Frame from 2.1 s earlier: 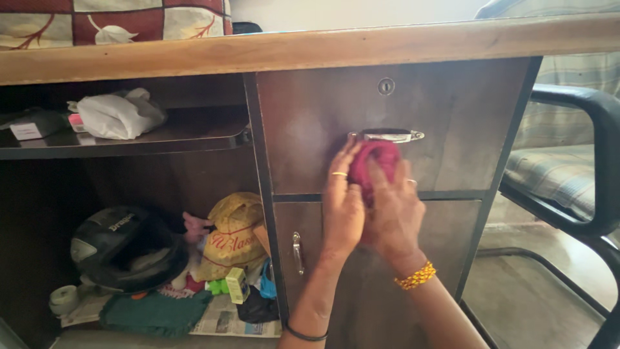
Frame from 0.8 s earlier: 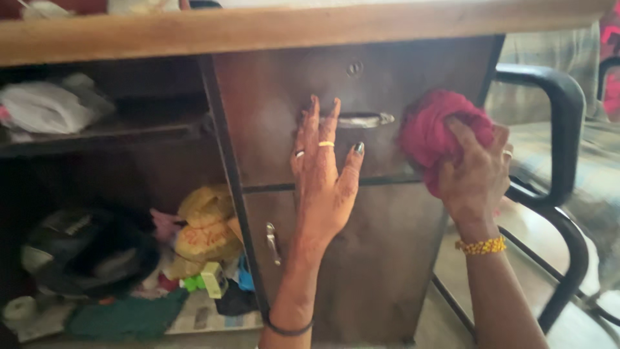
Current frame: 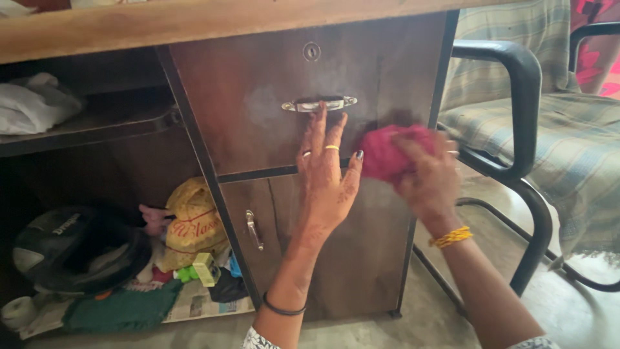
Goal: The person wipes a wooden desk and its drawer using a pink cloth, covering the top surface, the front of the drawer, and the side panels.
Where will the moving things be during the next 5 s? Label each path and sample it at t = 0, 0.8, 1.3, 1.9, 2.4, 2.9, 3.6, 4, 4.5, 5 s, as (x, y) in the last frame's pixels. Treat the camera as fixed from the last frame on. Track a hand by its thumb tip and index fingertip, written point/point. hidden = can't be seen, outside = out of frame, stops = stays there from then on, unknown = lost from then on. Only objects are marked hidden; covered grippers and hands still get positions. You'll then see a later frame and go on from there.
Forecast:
pink cloth: (395, 153) (419, 191) (369, 194) (250, 224) (283, 261) (291, 286) outside outside outside (177, 3)
left hand: (358, 156)/(341, 112) (353, 188)/(354, 167) (300, 188)/(301, 180) (227, 196)/(231, 191) (246, 224)/(246, 222) (269, 256)/(257, 268) (258, 69)/outside (128, 14)/outside (127, 22)/outside (121, 28)/(122, 2)
right hand: (403, 182)/(391, 144) (417, 206)/(432, 175) (355, 198)/(382, 176) (246, 246)/(247, 203) (288, 280)/(277, 248) (307, 305)/(295, 282) (451, 2)/outside outside (193, 8)/outside (182, 18)/outside

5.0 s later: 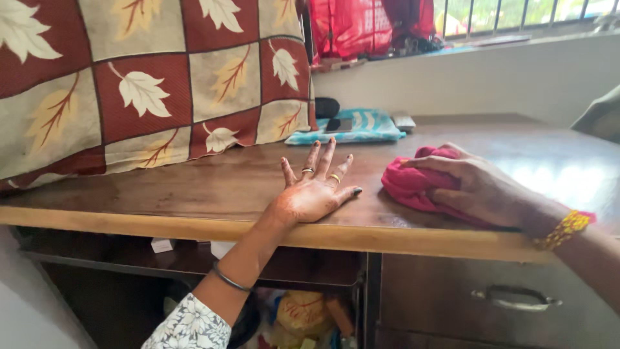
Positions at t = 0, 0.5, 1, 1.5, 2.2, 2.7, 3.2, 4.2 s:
pink cloth: (421, 181) (393, 193) (242, 173) (340, 192) (372, 157) (324, 162) (432, 164) (423, 172)
left hand: (358, 193)/(348, 158) (354, 193)/(346, 154) (293, 161)/(263, 141) (317, 164)/(298, 139) (359, 172)/(343, 143) (383, 161)/(375, 136) (432, 199)/(408, 161) (439, 195)/(413, 139)
right hand: (427, 199)/(411, 161) (415, 213)/(384, 202) (269, 185)/(259, 170) (332, 195)/(318, 185) (365, 176)/(361, 162) (366, 180)/(342, 160) (431, 160)/(411, 161) (436, 208)/(405, 190)

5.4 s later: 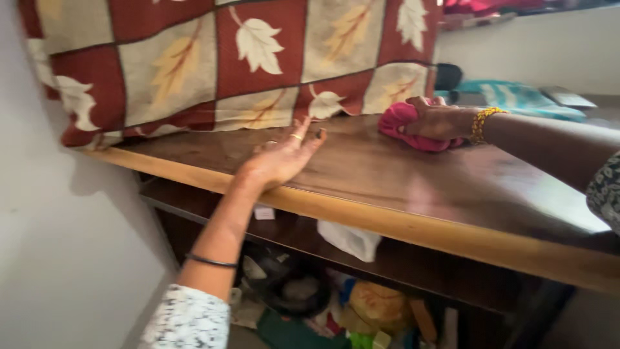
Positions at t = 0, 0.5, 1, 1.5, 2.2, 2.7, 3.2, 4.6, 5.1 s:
pink cloth: (415, 126) (334, 132) (317, 128) (198, 143) (335, 157) outside outside outside outside
left hand: (322, 140)/(302, 116) (312, 97)/(286, 78) (290, 95)/(261, 87) (268, 94)/(222, 77) (399, 157)/(341, 123) outside/(597, 102) outside outside outside
right hand: (400, 131)/(406, 101) (320, 136)/(305, 117) (317, 122)/(311, 99) (254, 140)/(234, 123) (377, 178)/(349, 160) outside/(602, 152) outside outside outside

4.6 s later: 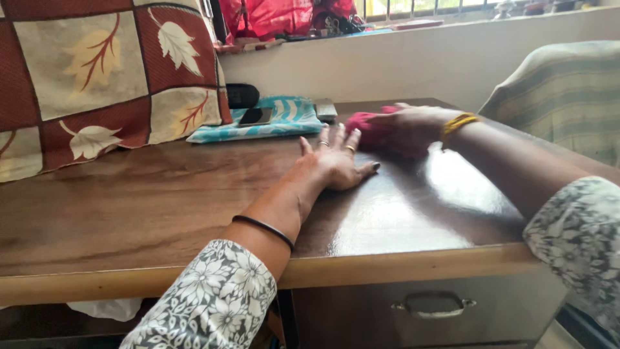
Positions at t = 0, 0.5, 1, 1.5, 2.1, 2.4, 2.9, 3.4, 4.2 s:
pink cloth: (380, 132) (461, 157) (518, 144) outside outside outside (577, 210) (338, 225) (349, 234)
left hand: (378, 166)/(355, 127) (431, 184)/(405, 134) (494, 205)/(449, 157) (559, 220)/(506, 160) (604, 213)/(528, 156) outside/(555, 157) (440, 240)/(408, 189) (317, 213)/(299, 189) (268, 274)/(265, 251)
right hand: (371, 129)/(366, 113) (461, 165)/(443, 161) (533, 165)/(500, 143) outside/(596, 141) outside outside/(618, 191) (554, 244)/(568, 190) (320, 273)/(323, 211) (326, 267)/(336, 217)

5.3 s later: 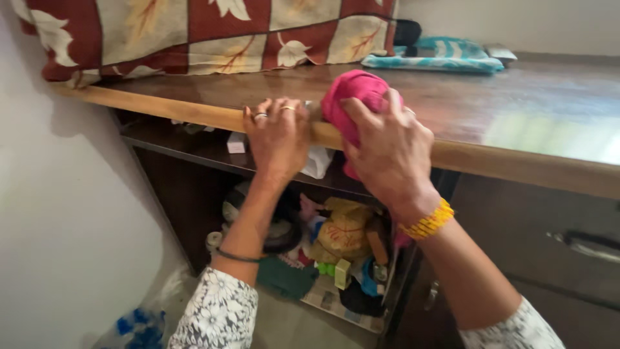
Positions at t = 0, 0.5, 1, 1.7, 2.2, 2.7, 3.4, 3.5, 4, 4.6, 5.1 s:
pink cloth: (356, 109) (534, 130) outside outside outside outside outside outside outside outside outside
left hand: (304, 114)/(296, 103) (487, 154)/(470, 122) (571, 174)/(552, 125) outside outside outside (580, 122)/(551, 95) (521, 120)/(509, 94) (505, 120)/(522, 67) (469, 106)/(497, 47) (546, 77)/(500, 44)
right hand: (342, 139)/(344, 105) (509, 158)/(526, 127) outside outside outside outside outside outside outside outside outside

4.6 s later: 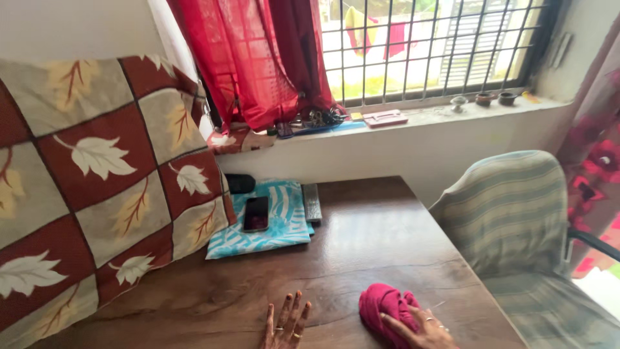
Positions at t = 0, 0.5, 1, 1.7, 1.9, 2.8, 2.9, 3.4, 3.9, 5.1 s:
pink cloth: (387, 310) (399, 318) (398, 294) (421, 263) (379, 244) (391, 204) (392, 208) (383, 185) (371, 200) (419, 226)
left hand: (308, 332)/(310, 303) outside/(309, 316) outside/(321, 302) (362, 316)/(338, 266) (372, 295)/(341, 254) (375, 220)/(361, 209) (375, 219)/(360, 209) (372, 219)/(358, 208) (376, 217)/(356, 203) (431, 260)/(409, 231)
right hand: (405, 336)/(386, 314) outside/(390, 330) (414, 332)/(386, 298) (397, 278)/(407, 257) (373, 265)/(371, 243) (392, 223)/(384, 206) (400, 227)/(388, 209) (377, 196)/(378, 186) (384, 210)/(370, 199) (437, 253)/(416, 236)

